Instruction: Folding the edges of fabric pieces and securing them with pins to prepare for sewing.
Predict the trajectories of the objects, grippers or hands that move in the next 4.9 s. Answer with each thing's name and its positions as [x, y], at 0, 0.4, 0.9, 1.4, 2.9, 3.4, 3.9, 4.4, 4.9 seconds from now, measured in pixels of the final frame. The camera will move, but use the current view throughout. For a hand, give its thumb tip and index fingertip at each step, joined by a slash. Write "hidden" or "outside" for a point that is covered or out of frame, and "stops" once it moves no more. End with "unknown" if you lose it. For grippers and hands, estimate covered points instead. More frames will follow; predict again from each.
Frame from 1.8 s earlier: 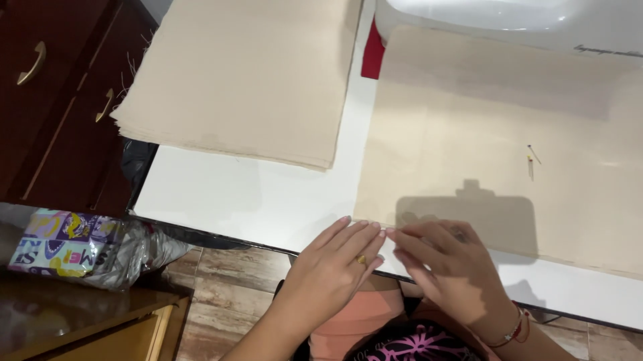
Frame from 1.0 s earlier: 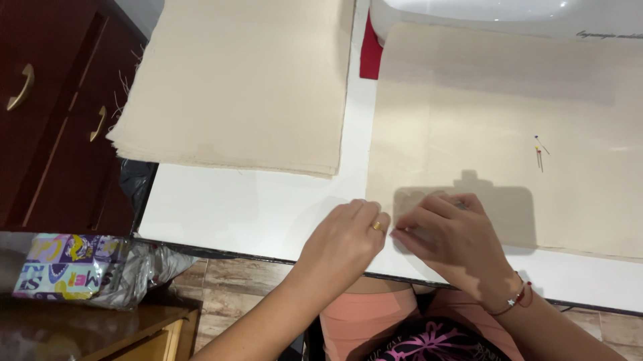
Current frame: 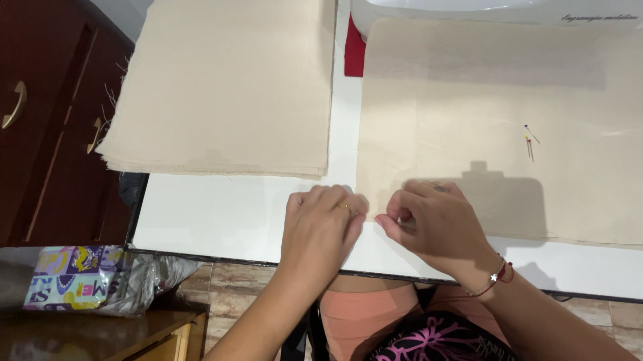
blue-headed pin: [532, 133] [532, 133] [532, 133] [532, 133] [420, 161] [448, 158] [424, 217] [416, 217] [418, 217]
left hand: [359, 219]/[360, 223] [361, 245]/[371, 213] [402, 263]/[390, 214] [406, 274]/[404, 220] [418, 279]/[412, 217] [419, 273]/[415, 213] [421, 273]/[419, 211] [401, 263]/[388, 212] [404, 262]/[388, 210]
right hand: [388, 216]/[399, 223] [394, 220]/[406, 220] [411, 221]/[423, 224] [414, 220]/[434, 227] [427, 163]/[422, 163] [465, 148]/[460, 159] [435, 226]/[431, 220] [435, 215]/[426, 222] [435, 226]/[426, 220]

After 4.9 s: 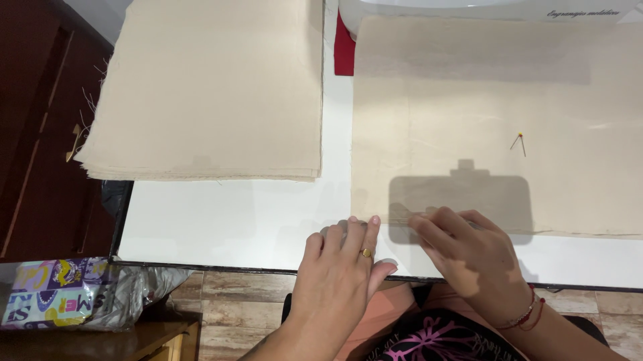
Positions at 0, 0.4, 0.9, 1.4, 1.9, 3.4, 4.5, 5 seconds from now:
left hand: [394, 267]/[376, 215] [406, 270]/[380, 218] [412, 270]/[385, 217] [413, 269]/[392, 218] [395, 265]/[371, 219] [467, 286]/[450, 221] [498, 301]/[466, 223] [503, 292]/[485, 221]
right hand: [423, 229]/[414, 224] [429, 223]/[413, 223] [412, 214]/[411, 218] [420, 211]/[412, 220] [411, 232]/[406, 222] [461, 225]/[466, 227] [497, 233]/[497, 235] [492, 228]/[504, 231]

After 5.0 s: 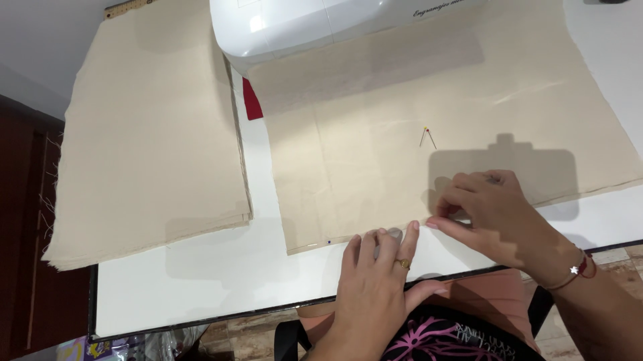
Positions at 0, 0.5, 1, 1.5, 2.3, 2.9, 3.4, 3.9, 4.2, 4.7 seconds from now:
red-headed pin: [432, 139] [432, 139] [432, 139] [432, 139] [432, 139] [427, 145] [439, 141] [480, 209] [482, 212] [473, 211]
left hand: [446, 287]/[412, 222] [462, 287]/[429, 219] [477, 287]/[437, 219] [493, 285]/[451, 220] [517, 282]/[469, 212] [516, 280]/[478, 212] [515, 278]/[476, 210] [518, 274]/[475, 209] [507, 275]/[474, 216] [486, 280]/[462, 234]
right hand: [433, 222]/[446, 221] [450, 216]/[455, 216] [468, 215]/[469, 216] [482, 214]/[483, 215] [488, 209]/[498, 214] [428, 141]/[427, 142] [448, 139]/[455, 145] [500, 215]/[487, 209] [505, 216]/[489, 209] [498, 212]/[477, 208]

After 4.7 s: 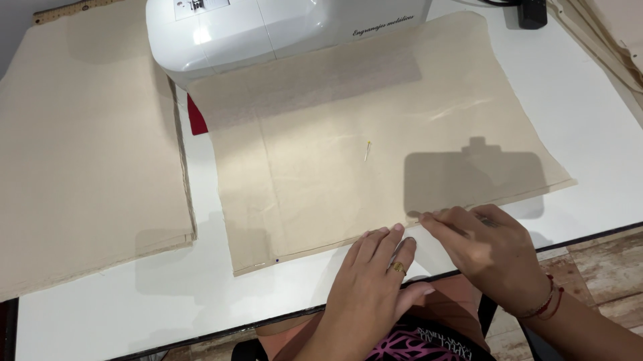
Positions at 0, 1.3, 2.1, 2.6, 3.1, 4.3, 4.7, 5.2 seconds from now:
beige fabric piece: [368, 140] [368, 142] [348, 149] [353, 148] [351, 148] [361, 147] [362, 146] [368, 145]
red-headed pin: [415, 222] [402, 226] [381, 238] stops
left hand: [433, 286]/[410, 242] [430, 285]/[396, 276] [408, 270]/[387, 255] [452, 279]/[421, 232] [461, 285]/[426, 226] [500, 285]/[465, 220] [506, 281]/[478, 219] [538, 286]/[506, 212]
right hand: [441, 220]/[422, 216] [414, 223]/[408, 213] [441, 241]/[440, 222] [440, 226]/[443, 227] [454, 227]/[456, 227] [494, 220]/[493, 220] [506, 221]/[511, 218] [516, 217]/[526, 215]

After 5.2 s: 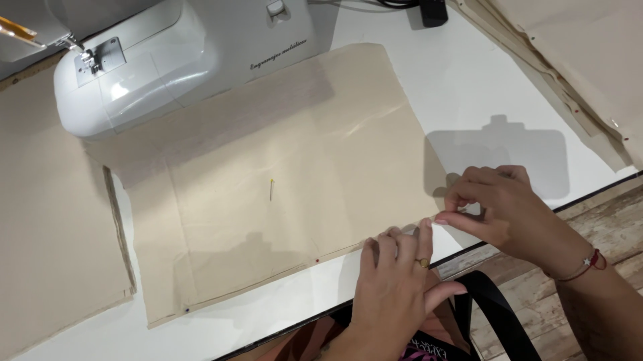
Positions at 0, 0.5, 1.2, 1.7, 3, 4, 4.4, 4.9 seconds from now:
beige fabric piece: [271, 178] [274, 177] [268, 181] [254, 189] [254, 189] [255, 186] [257, 188] [256, 195]
yellow-headed pin: [271, 190] [271, 190] [271, 190] [271, 190] [448, 208] [441, 215] [434, 218] [424, 217]
left hand: [466, 288]/[423, 219] [478, 279]/[437, 213] [477, 270]/[446, 209] [450, 261]/[452, 229] [439, 259]/[445, 224] [429, 265]/[438, 240] [421, 265]/[433, 246] [444, 279]/[424, 278]
right hand: [442, 220]/[453, 215] [454, 211]/[463, 212] [460, 198]/[463, 195] [279, 183]/[274, 187] [469, 214]/[455, 206] [457, 226]/[445, 216] [450, 215]/[439, 212] [444, 213]/[431, 216]

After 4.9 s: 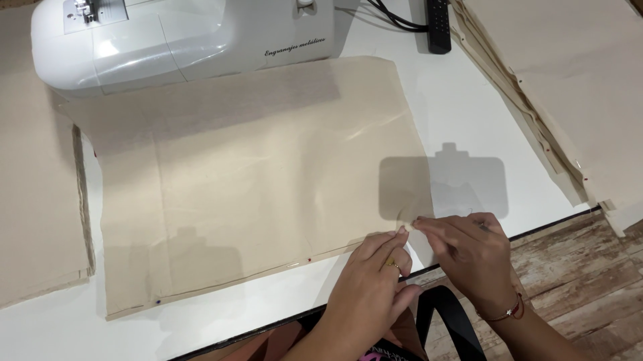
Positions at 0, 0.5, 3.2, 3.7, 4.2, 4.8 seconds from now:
beige fabric piece: [255, 180] [254, 183] outside stops
beige fabric piece: [32, 180] [32, 180] [32, 180] outside outside outside
black remote control: [438, 23] [438, 23] [438, 23] [438, 23] [433, 2] outside
left hand: [422, 287]/[403, 284] [417, 287]/[402, 276] [81, 272]/[77, 248] [53, 274]/[60, 272] outside/[0, 266] [30, 267]/[28, 269]

